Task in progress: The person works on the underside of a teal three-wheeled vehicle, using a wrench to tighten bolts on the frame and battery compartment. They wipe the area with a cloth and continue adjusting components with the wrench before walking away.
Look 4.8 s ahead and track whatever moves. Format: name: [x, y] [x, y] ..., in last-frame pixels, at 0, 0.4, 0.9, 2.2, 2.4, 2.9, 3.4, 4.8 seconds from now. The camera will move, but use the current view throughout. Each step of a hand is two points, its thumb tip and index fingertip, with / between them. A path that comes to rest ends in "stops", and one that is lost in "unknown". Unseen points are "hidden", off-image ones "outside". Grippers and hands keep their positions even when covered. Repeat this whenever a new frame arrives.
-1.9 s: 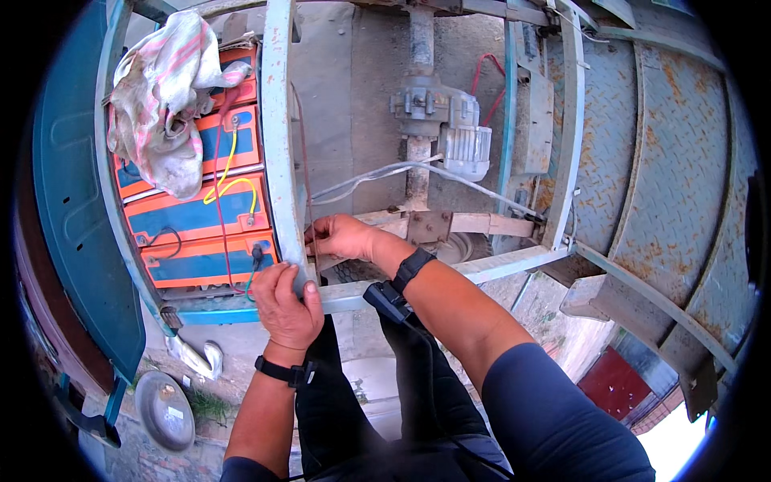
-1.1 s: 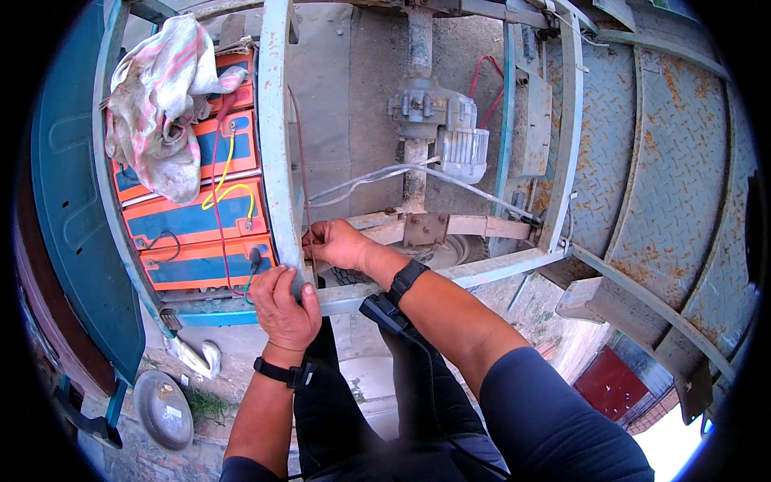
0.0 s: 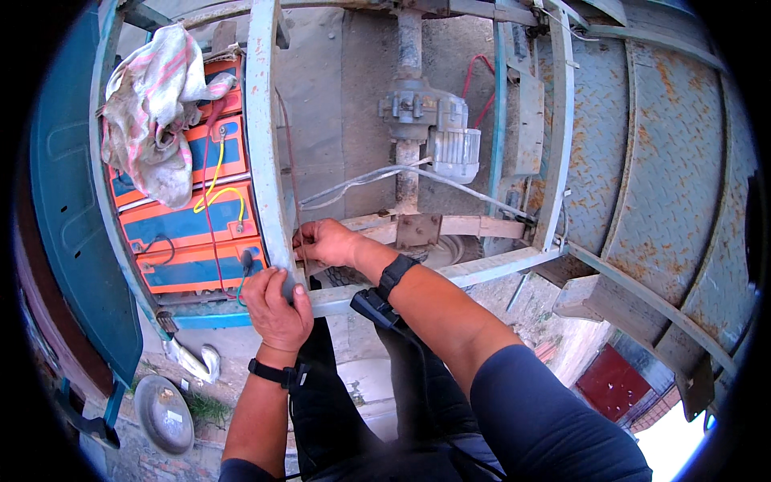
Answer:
white cloth with pink stripes: [157, 112] [157, 112] [157, 112] [167, 106] [170, 133] [146, 294] [233, 395] [380, 394]
shiny silver combination wrench: hidden hidden hidden [38, 292] [40, 292] hidden [122, 377] [317, 379]
rusty open-ended wrench: hidden hidden hidden hidden [28, 268] hidden [111, 331] [380, 361]
left hand: [297, 289]/[282, 270] [306, 282]/[291, 263] [214, 391]/[190, 380] [49, 320]/[38, 304] [46, 320]/[39, 306] [37, 312]/[37, 304] [160, 396]/[160, 383] [337, 381]/[335, 364]
right hand: [295, 255]/[295, 251] [332, 234]/[332, 229] [370, 227]/[365, 229] [176, 177]/[179, 101] [174, 167]/[182, 146] [147, 291]/[160, 268] [231, 340]/[205, 336] [378, 382]/[366, 368]

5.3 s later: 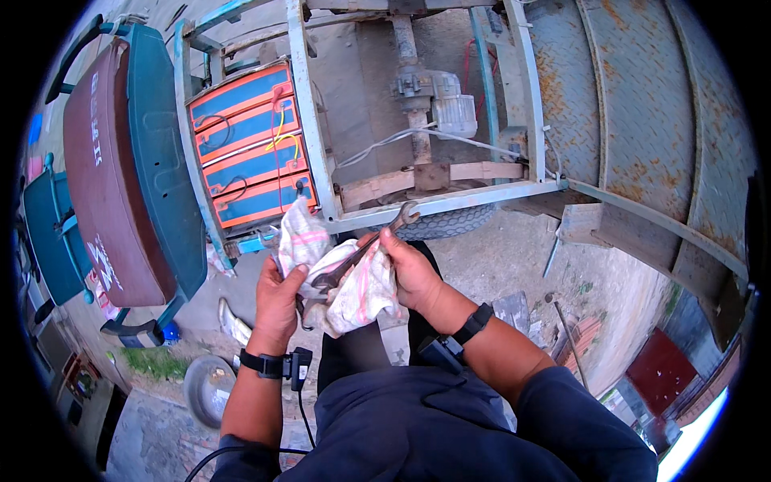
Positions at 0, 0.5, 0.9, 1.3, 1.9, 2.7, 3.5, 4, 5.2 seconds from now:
white cloth with pink stripes: [340, 271] [239, 230] [155, 209] [157, 198] [210, 167] [206, 158] [130, 202] [120, 199] [222, 215]
shiny silver combination wrench: [295, 295] [196, 259] [81, 225] [79, 237] [138, 205] [219, 179] [106, 264] [106, 190] [201, 241]
rusty open-ended wrench: [365, 249] [400, 227] [397, 234] [405, 217] [413, 212] [407, 214] [400, 206] [382, 201] [381, 217]
left hand: [305, 267]/[298, 251] [204, 236]/[199, 224] [95, 211]/[95, 214] [83, 231]/[89, 236] [145, 205]/[150, 212] [225, 183]/[211, 176] [85, 221]/[87, 217] [113, 196]/[101, 190] [198, 251]/[207, 209]
right hand: [385, 229]/[360, 245] [416, 209]/[394, 222] [394, 225]/[385, 217] [403, 215]/[393, 209] [411, 207]/[402, 201] [403, 212]/[397, 207] [395, 200]/[390, 192] [378, 195]/[373, 192] [355, 188]/[348, 182]

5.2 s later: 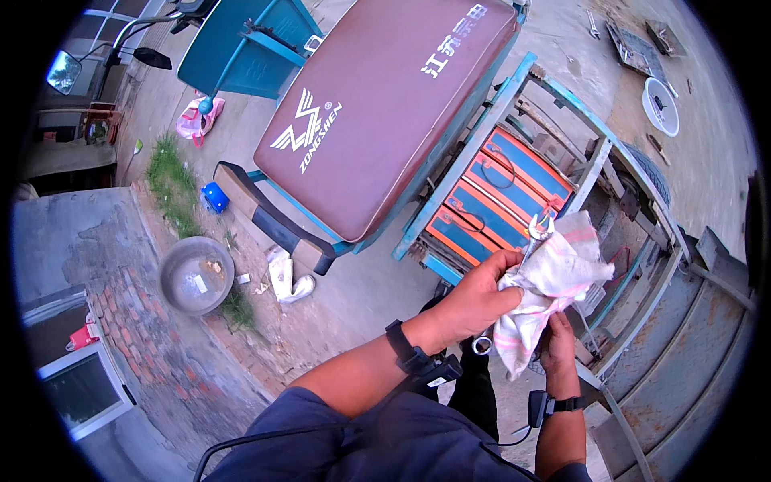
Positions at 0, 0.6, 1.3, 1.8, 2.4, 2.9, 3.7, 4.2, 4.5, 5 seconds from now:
white cloth with pink stripes: [548, 287] [525, 290] [515, 288] [481, 235] [435, 205] [445, 235] [373, 300] stops
shiny silver combination wrench: [514, 280] [503, 303] [439, 296] [398, 290] [413, 250] [415, 258] [358, 291] [423, 197] [423, 192] [428, 189]
rusty open-ended wrench: [546, 337] hidden hidden [552, 186] [465, 198] [479, 267] [550, 322] [552, 341] [546, 340] [545, 336]
left hand: [522, 292]/[533, 265] [524, 291]/[525, 274] [475, 275]/[484, 256] [407, 279]/[404, 273] [423, 255]/[420, 246] [434, 264]/[428, 250] [360, 302]/[353, 291] [423, 209]/[416, 197] [421, 203]/[415, 193] [427, 197]/[417, 189]
right hand: [550, 310]/[544, 300] [542, 315]/[542, 294] [564, 311]/[569, 294] [525, 227]/[531, 206] [452, 193]/[460, 180] [467, 279]/[467, 267] [547, 323]/[545, 313] [552, 340]/[549, 331] [546, 339]/[543, 330] [546, 334]/[542, 325]

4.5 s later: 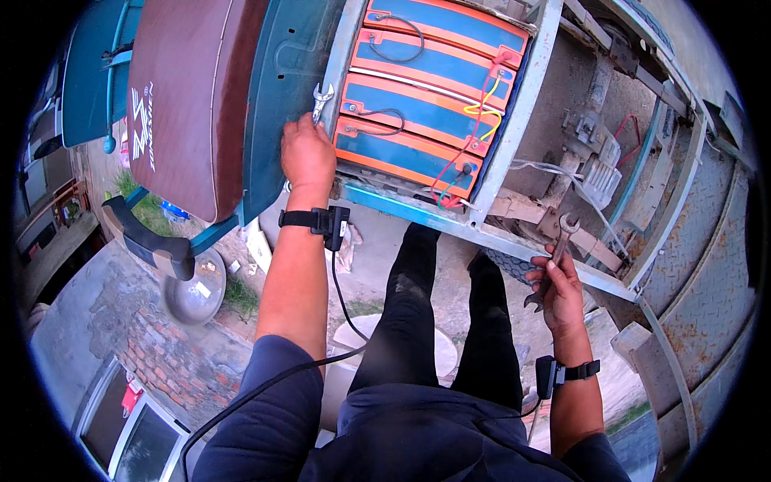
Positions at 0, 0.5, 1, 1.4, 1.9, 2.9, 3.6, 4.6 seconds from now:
shiny silver combination wrench: [318, 111] [323, 105] [309, 105] [300, 100] stops
rusty open-ended wrench: [552, 263] [549, 256] [549, 203] [516, 188] [499, 190] [496, 195] [512, 203] [505, 205]
left hand: [320, 125]/[309, 117] [323, 116]/[311, 110] [326, 104]/[310, 106] [319, 105]/[309, 110] stops
right hand: [552, 262]/[546, 247] [549, 255]/[543, 240] [556, 206]/[549, 209] [522, 190]/[518, 183] [502, 190]/[495, 183] [495, 198]/[491, 189] [518, 209]/[512, 200] [504, 210]/[500, 205]

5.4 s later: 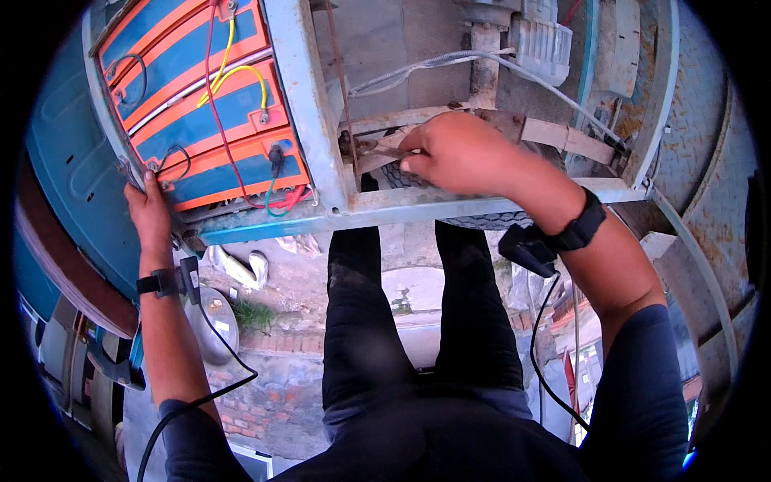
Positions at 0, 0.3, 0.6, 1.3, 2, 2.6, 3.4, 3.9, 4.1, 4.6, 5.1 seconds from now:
rusty open-ended wrench: [407, 154] [405, 129] [395, 127] [387, 128] [398, 169] [403, 128] [397, 140] [414, 153] [411, 138] [396, 129] [399, 169]
right hand: [408, 163]/[409, 151] [409, 134]/[400, 124] [397, 131]/[389, 123] [389, 132]/[378, 124] [394, 175]/[400, 162] [410, 133]/[398, 123] [397, 143]/[389, 134] [420, 161]/[419, 150] [418, 143]/[408, 130] [399, 132]/[387, 124] [384, 175]/[394, 165]

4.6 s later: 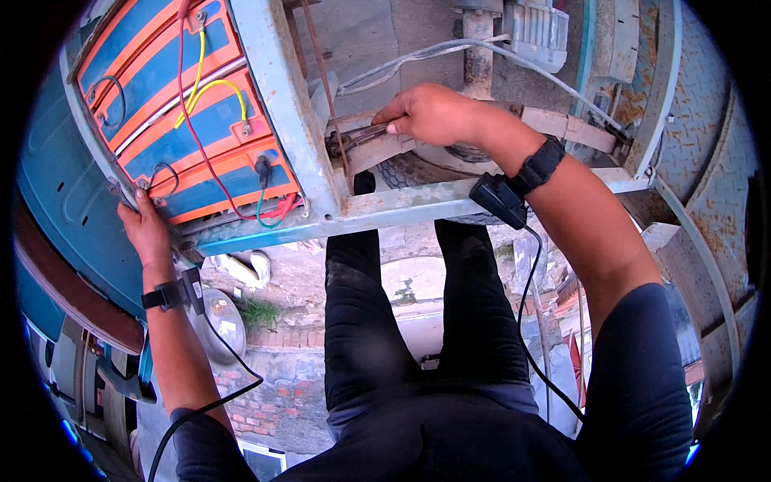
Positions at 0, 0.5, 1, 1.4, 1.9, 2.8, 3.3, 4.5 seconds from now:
rusty open-ended wrench: [388, 127] [392, 170] [399, 134] [389, 127] [391, 147] [396, 130] [394, 122] [394, 190]
right hand: [391, 130]/[379, 121] [377, 177]/[387, 165] [407, 139]/[395, 126] [391, 129]/[379, 122] [395, 153]/[385, 144] [403, 133]/[388, 124] [398, 121]/[383, 115] [382, 195]/[379, 179]

